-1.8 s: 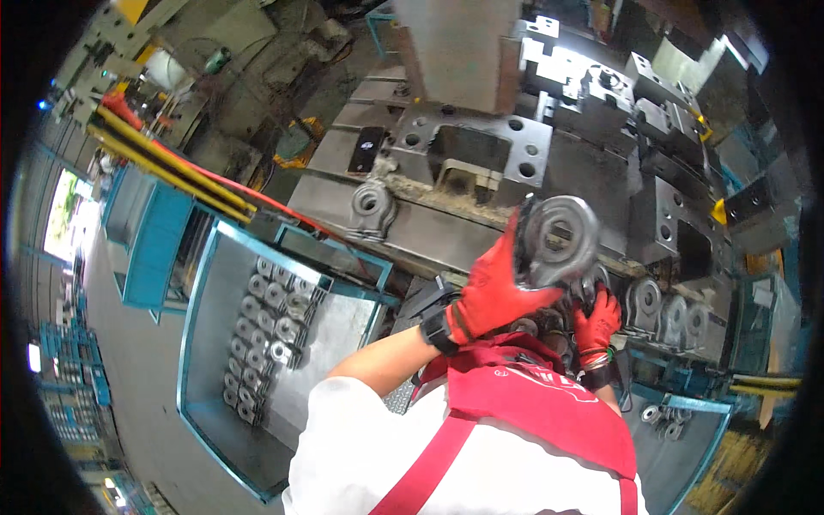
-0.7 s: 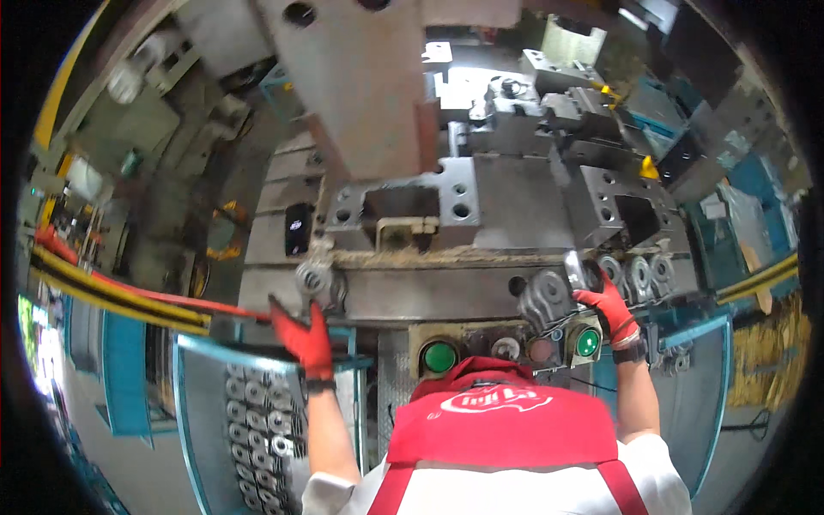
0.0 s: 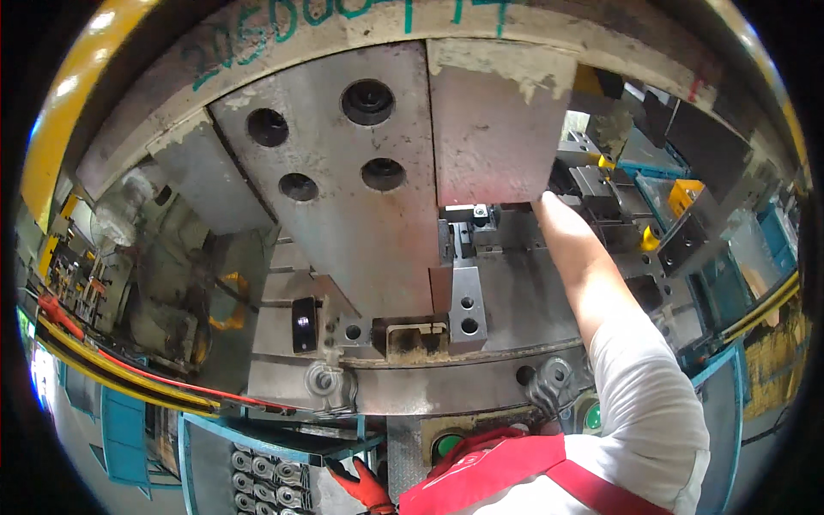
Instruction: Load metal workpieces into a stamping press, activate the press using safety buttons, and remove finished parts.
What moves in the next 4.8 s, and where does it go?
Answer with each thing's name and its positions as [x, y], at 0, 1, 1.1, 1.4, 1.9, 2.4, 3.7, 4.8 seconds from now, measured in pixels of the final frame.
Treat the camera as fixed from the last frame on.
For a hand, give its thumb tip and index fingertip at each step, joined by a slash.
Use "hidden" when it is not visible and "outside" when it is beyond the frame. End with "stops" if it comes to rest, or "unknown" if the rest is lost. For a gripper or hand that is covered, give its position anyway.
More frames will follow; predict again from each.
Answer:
stamped steel ring bracket: hidden hidden hidden hidden [526, 176] [526, 176] [526, 176] [539, 195]
left hand: [356, 461]/[327, 460] [458, 439]/[421, 425] [458, 439]/[421, 425] [458, 437]/[421, 424] [454, 439]/[428, 424] [436, 436]/[416, 415] [472, 427]/[450, 402] [558, 229]/[520, 179]
right hand: [487, 184]/[506, 171] [615, 396]/[625, 389] [612, 397]/[623, 391] [593, 428]/[602, 403] [598, 409]/[606, 400] [571, 416]/[601, 406] [579, 418]/[600, 410] [600, 407]/[603, 393]

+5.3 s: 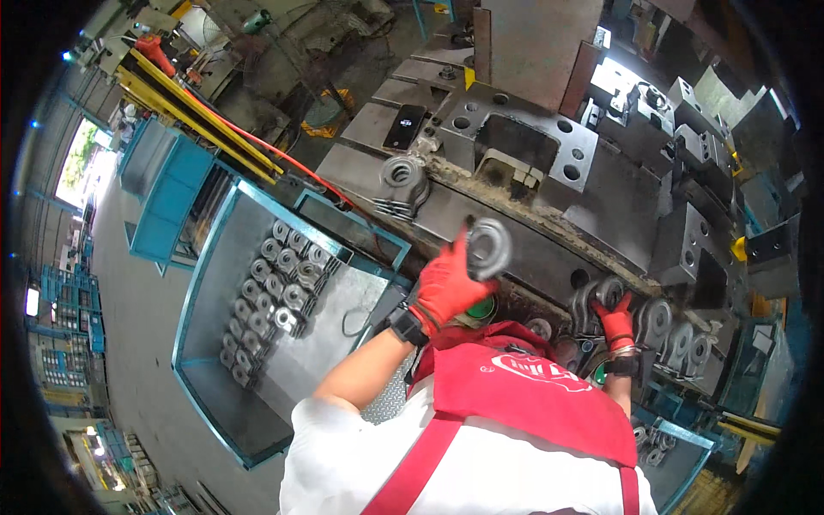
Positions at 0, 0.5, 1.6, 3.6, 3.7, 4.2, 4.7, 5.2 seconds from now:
stamped steel ring bracket: [485, 248] [442, 208] [449, 207] [449, 207] [449, 207] [449, 207] [449, 207] hidden
stamped steel ring bracket: [609, 294] [620, 302] hidden hidden hidden [683, 105] [649, 92] [682, 102]
left hand: [493, 283]/[462, 221] [454, 232]/[423, 190] [420, 261]/[395, 239] [461, 309]/[441, 277] [456, 307]/[439, 280] [596, 253]/[600, 212] [662, 118]/[636, 72] [681, 139]/[665, 73]
right hand: [591, 305]/[630, 292] [612, 323]/[644, 289] [629, 97]/[643, 99] [586, 367]/[610, 383] [586, 367]/[611, 381] [593, 368]/[605, 378] [575, 372]/[598, 383] [608, 365]/[619, 359]

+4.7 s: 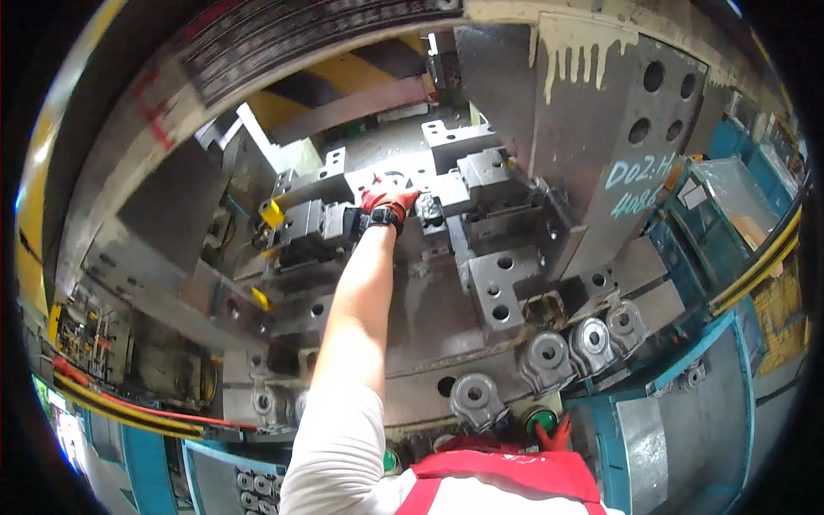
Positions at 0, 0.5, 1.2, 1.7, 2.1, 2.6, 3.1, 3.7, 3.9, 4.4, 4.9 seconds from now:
stamped steel ring bracket: [391, 184] [394, 184] [312, 415] [310, 405] stops
stamped steel ring bracket: [474, 394] [474, 394] [478, 390] [416, 331] [388, 184] hidden hidden [395, 185] [395, 185] [395, 185] hidden
left hand: [418, 194]/[373, 174] [419, 217]/[366, 173] [342, 429]/[295, 406] [335, 415]/[296, 398] [328, 449]/[299, 440] [332, 451]/[305, 444] [339, 467]/[317, 464] [387, 464]/[366, 452] [403, 460]/[373, 447] [403, 455]/[374, 445] [397, 455]/[374, 446]
right hand: [534, 430]/[568, 415] [540, 418]/[552, 400] [484, 407]/[506, 357] [423, 362]/[450, 288] [383, 206]/[415, 158] [390, 195]/[405, 183] [377, 195]/[395, 185] [522, 390]/[536, 366] [572, 399]/[584, 385] [558, 407]/[588, 389] [546, 413]/[581, 396]

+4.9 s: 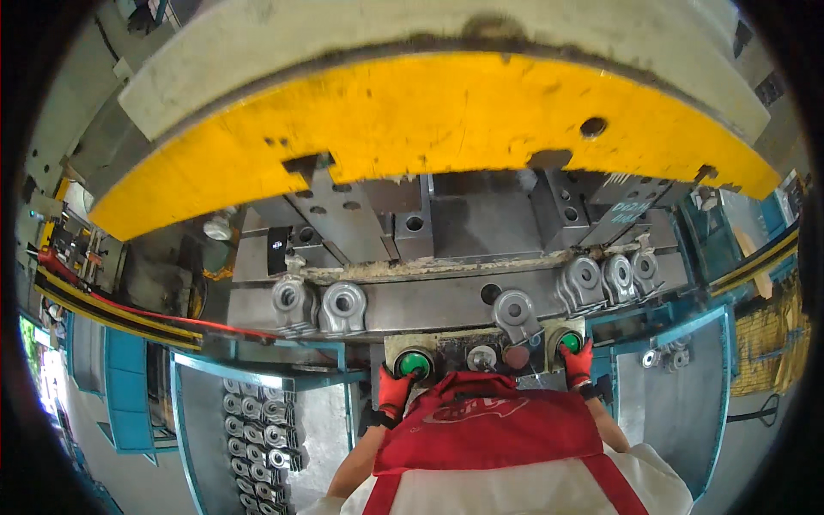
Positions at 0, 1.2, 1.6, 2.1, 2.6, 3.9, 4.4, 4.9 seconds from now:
stamped steel ring bracket: hidden [459, 97] [462, 77] [457, 297] [340, 302] stops
stamped steel ring bracket: [514, 310] [514, 310] [514, 310] [514, 310] [512, 311] hidden hidden [468, 94]
left hand: [413, 373]/[386, 364] [486, 109]/[440, 83] [488, 101]/[437, 67] [468, 333]/[418, 281] [364, 317]/[315, 297] [344, 356]/[310, 349] [344, 369]/[312, 363] [399, 376]/[378, 362]
right hand: [558, 347]/[589, 338] [546, 361]/[580, 353] [552, 358]/[582, 347] [525, 321]/[552, 287] [509, 338]/[530, 289] [461, 120]/[461, 110] [439, 110]/[476, 92] [565, 315]/[583, 298]

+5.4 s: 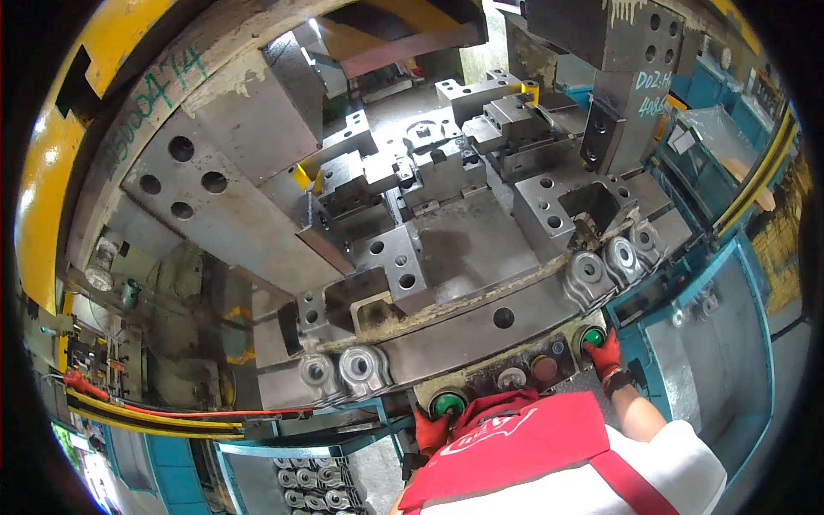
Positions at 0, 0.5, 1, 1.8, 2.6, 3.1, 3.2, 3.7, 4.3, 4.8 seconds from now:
stamped steel ring bracket: [424, 131] hidden hidden [422, 133] [438, 159] [403, 375] [376, 370] [357, 363] stops
stamped steel ring bracket: [587, 269] [587, 269] [587, 269] [587, 269] [587, 269] [578, 272] [575, 273] [576, 264] [471, 181] [451, 158]
left hand: [450, 412]/[417, 403] [450, 412]/[418, 405] [450, 411]/[416, 403] [447, 153]/[400, 134] [467, 185]/[412, 149] [434, 389]/[371, 375] [410, 383]/[349, 371] [372, 370]/[323, 365] [393, 403]/[352, 398] [394, 417]/[357, 417]
right hand: [584, 347]/[613, 328] [584, 346]/[613, 326] [584, 346]/[613, 327] [577, 359]/[605, 336] [593, 313]/[615, 286] [573, 297]/[598, 263] [571, 298]/[595, 263] [578, 279]/[592, 244] [479, 211]/[485, 166] [414, 137]/[429, 129]

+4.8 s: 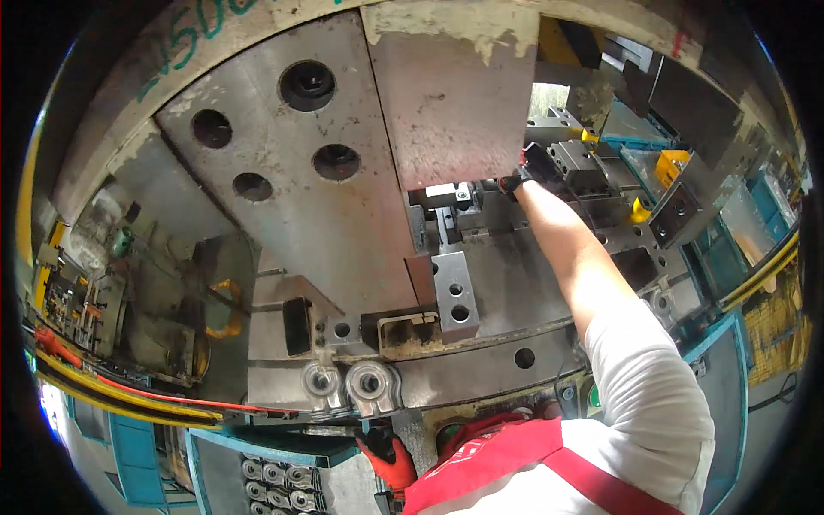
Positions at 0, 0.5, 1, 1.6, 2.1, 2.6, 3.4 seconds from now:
stamped steel ring bracket: [513, 192] [494, 170] [479, 154] stops
left hand: [395, 442]/[355, 437] [390, 439]/[360, 431] [408, 446]/[382, 439] [445, 442]/[414, 428] [442, 442]/[405, 428] [445, 442]/[406, 425] [441, 439]/[412, 423]
right hand: [464, 157]/[478, 152] [466, 168]/[483, 156] [522, 325]/[534, 282] [583, 389]/[609, 377] [581, 389]/[607, 376] [582, 389]/[608, 376] [593, 380]/[608, 371]

